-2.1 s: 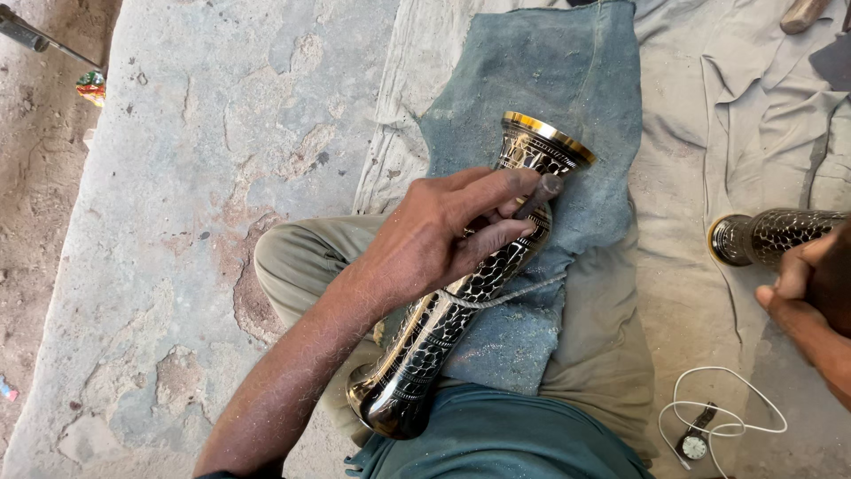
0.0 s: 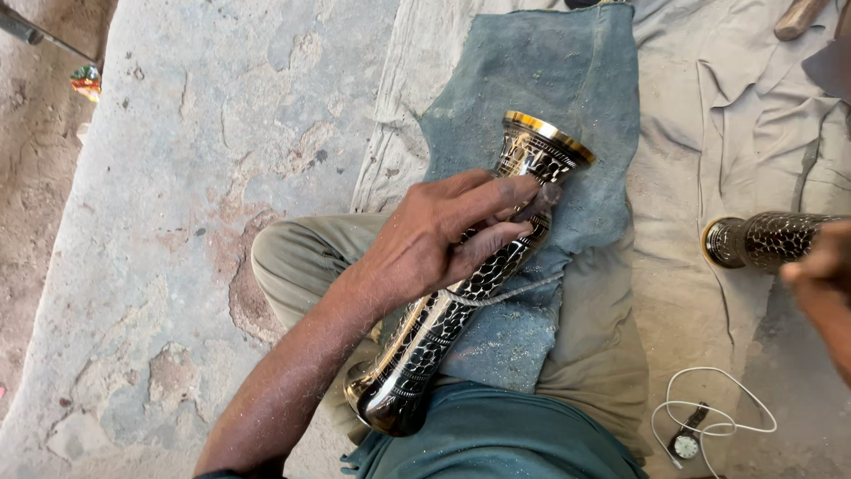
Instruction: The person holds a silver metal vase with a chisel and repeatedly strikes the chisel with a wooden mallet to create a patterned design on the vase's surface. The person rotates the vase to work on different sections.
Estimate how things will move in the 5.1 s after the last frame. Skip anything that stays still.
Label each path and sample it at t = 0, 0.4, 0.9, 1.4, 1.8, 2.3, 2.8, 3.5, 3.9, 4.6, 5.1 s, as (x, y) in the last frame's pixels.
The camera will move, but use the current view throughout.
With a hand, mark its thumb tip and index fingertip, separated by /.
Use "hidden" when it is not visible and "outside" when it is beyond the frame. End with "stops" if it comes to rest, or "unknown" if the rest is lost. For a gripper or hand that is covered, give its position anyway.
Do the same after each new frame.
patterned metal vase with gold rim: (468, 277) (468, 277) (468, 277) (468, 277) (468, 277) (468, 277) (468, 277) (468, 277) (468, 277) (484, 268) (500, 227)
small steel chisel: (533, 206) (551, 217) (548, 220) (543, 225) (540, 227) (547, 221) (548, 217) (554, 215) (369, 240) (349, 321) (386, 296)
flat dark wooden mallet: (840, 259) (807, 327) (702, 251) (668, 262) (637, 248) (682, 236) (802, 287) (778, 362) (688, 309) hidden hidden
left hand: (524, 234)/(537, 185) (544, 244)/(564, 193) (534, 244)/(553, 195) (534, 244)/(559, 203) (536, 247)/(557, 208) (538, 247)/(558, 199) (537, 244)/(555, 198) (542, 239)/(563, 190) (388, 270)/(370, 225) (372, 321)/(360, 315) (422, 293)/(400, 284)
right hand: (796, 264)/(804, 262) (767, 286)/(770, 280) (690, 339)/(685, 340) (682, 310)/(700, 271) (663, 309)/(682, 265) (684, 299)/(716, 265) (707, 304)/(730, 297) (703, 329)/(729, 299) (650, 315)/(667, 314) (552, 309)/(578, 259) (632, 309)/(652, 280)

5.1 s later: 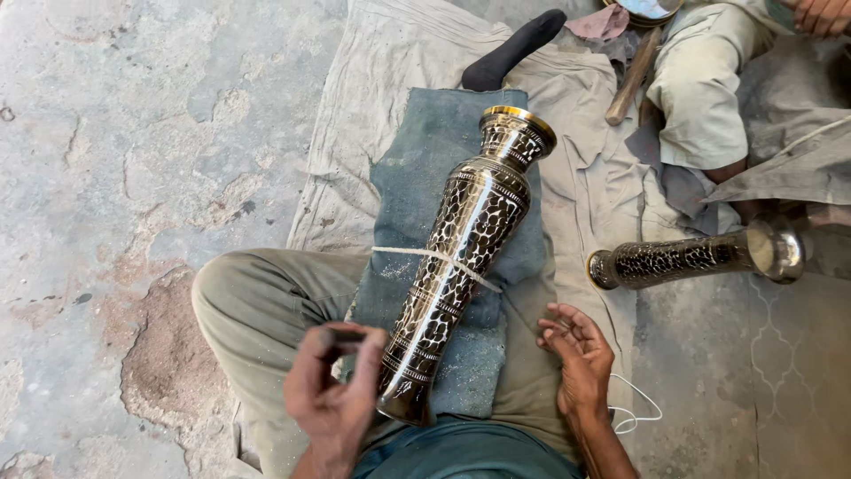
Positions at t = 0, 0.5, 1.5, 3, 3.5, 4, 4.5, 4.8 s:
small steel chisel: (344, 338) (498, 392) (503, 454) (526, 209) (536, 221) (532, 196) (518, 180) (533, 188)
flat dark wooden mallet: hidden hidden hidden (639, 373) (580, 333) (611, 299) (640, 338) (655, 399)
left hand: (380, 331)/(359, 324) (488, 414)/(500, 380) outside/(515, 438) (512, 233)/(535, 204) (522, 234)/(548, 210) (521, 218)/(537, 188) (520, 209)/(526, 179) (523, 211)/(535, 174)
right hand: (548, 331)/(559, 305) (547, 324)/(546, 318) (647, 346)/(646, 351) (593, 356)/(590, 366) (575, 368)/(578, 380) (596, 362)/(609, 374) (600, 361)/(610, 361) (610, 359)/(619, 355)

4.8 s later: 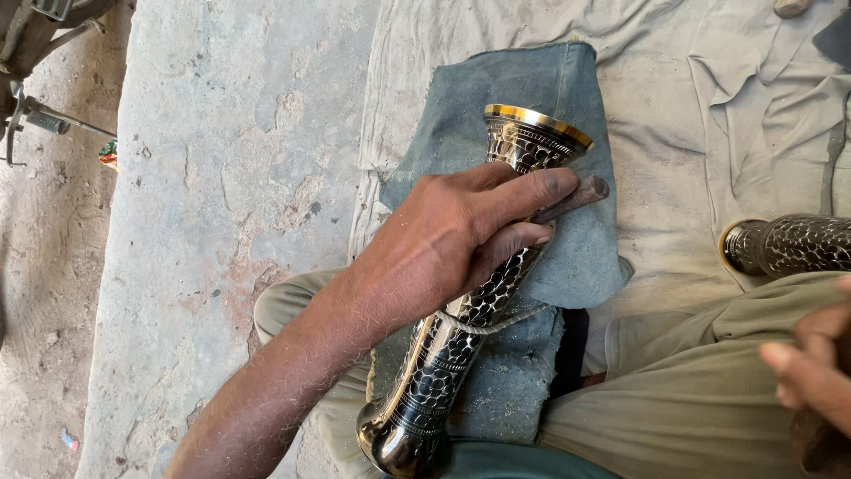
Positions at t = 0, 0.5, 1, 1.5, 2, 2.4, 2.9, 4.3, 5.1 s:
small steel chisel: (566, 202) (566, 207) (579, 206) (491, 211) (546, 232) (545, 240) (558, 236) (555, 233) (552, 228)
flat dark wooden mallet: (827, 419) (729, 268) (776, 236) (742, 276) (751, 173) (673, 211) (826, 191) (815, 243) (707, 205)
left hand: (551, 236)/(572, 181) (552, 237)/(578, 178) (564, 237)/(586, 179) (502, 249)/(497, 207) (535, 263)/(548, 206) (536, 267)/(552, 206) (537, 269)/(560, 214) (536, 267)/(553, 211) (534, 263)/(549, 204)
right hand: (757, 357)/(774, 354) (768, 350)/(785, 339) (761, 335)/(782, 317) (730, 365)/(727, 317) (782, 259)/(801, 227) (755, 265)/(765, 226) (805, 240)/(775, 230) (746, 259)/(762, 246) (752, 257)/(774, 250)

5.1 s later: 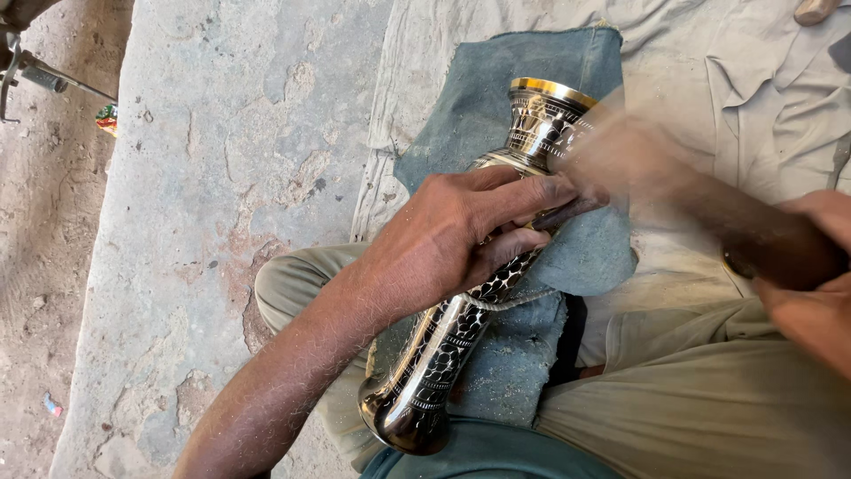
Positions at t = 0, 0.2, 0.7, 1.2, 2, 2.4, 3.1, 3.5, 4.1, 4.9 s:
small steel chisel: (566, 212) (569, 212) (562, 211) (547, 199) (559, 206) (563, 203) (566, 204) (567, 203) (536, 213) (548, 227)
flat dark wooden mallet: (711, 206) (788, 206) (792, 210) (826, 280) (733, 130) (837, 147) outside outside (823, 316) (813, 201)
left hand: (546, 246)/(565, 188) (546, 246)/(569, 190) (541, 245)/(562, 188) (533, 235)/(547, 182) (541, 240)/(556, 195) (544, 237)/(565, 177) (542, 237)/(569, 181) (546, 239)/(570, 182) (529, 253)/(534, 205) (537, 258)/(557, 206)
right hand: (752, 259)/(774, 253) (753, 258)/(773, 248) (790, 260)/(817, 275) (768, 264)/(808, 253) (720, 229)/(735, 197) (754, 245)/(769, 226) (769, 260)/(786, 252) (770, 246)/(797, 243) (788, 284)/(822, 217) (733, 336)/(766, 299)

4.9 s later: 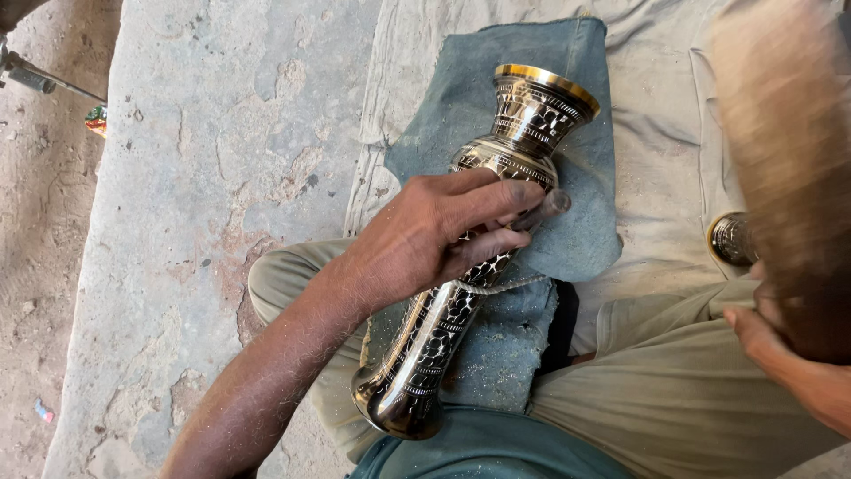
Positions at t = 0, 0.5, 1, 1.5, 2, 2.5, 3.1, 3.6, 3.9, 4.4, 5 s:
small steel chisel: (537, 213) (533, 218) (550, 215) (555, 214) (559, 211) (383, 266) (379, 349) (382, 256) (491, 225) (464, 237) (398, 244)
flat dark wooden mallet: (795, 186) (665, 238) (750, 195) (811, 297) (826, 302) (573, 402) (577, 399) (571, 392) (713, 347) (639, 265) (781, 162)
left hand: (527, 243)/(545, 193) (525, 248)/(554, 192) (528, 245)/(557, 192) (532, 243)/(562, 190) (551, 240)/(584, 183) (403, 287)/(389, 247) (408, 344)/(390, 332) (403, 287)/(396, 263) (494, 257)/(496, 212) (482, 257)/(466, 227) (442, 248)/(418, 212)
right hand: (722, 321)/(753, 285) (750, 253)/(748, 252) (761, 272)/(734, 274) (714, 296)/(729, 281) (715, 329)/(756, 278) (622, 431)/(635, 384) (499, 322)/(493, 285) (574, 434)/(596, 382) (687, 400)/(685, 337) (727, 324)/(726, 264) (673, 270)/(699, 208)

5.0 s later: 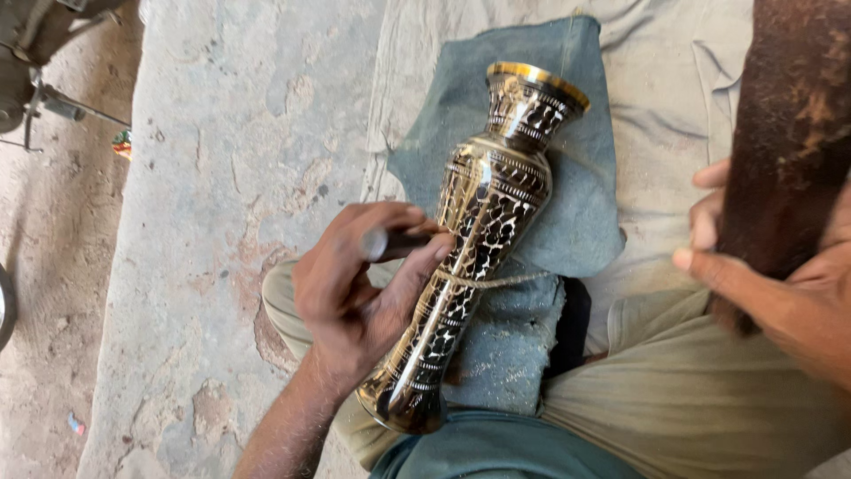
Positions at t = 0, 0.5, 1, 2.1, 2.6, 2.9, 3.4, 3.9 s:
small steel chisel: (400, 243) (506, 186) (498, 184) (509, 189) (511, 186) (514, 184) (501, 196) (505, 191)
flat dark wooden mallet: (785, 146) (801, 267) (651, 135) (639, 176) (702, 126) (793, 137) (618, 180) (738, 126)
left hand: (443, 246)/(418, 212) (507, 219)/(507, 170) (503, 217)/(495, 162) (508, 220)/(506, 167) (506, 221)/(511, 166) (506, 220)/(511, 163) (501, 221)/(501, 166) (502, 225)/(501, 172)
right hand: (682, 263)/(705, 198) (710, 300)/(729, 252) (746, 244)/(750, 231) (770, 234)/(736, 217) (781, 205)/(744, 190) (750, 210)/(748, 190) (726, 222)/(705, 177) (689, 223)/(691, 184)

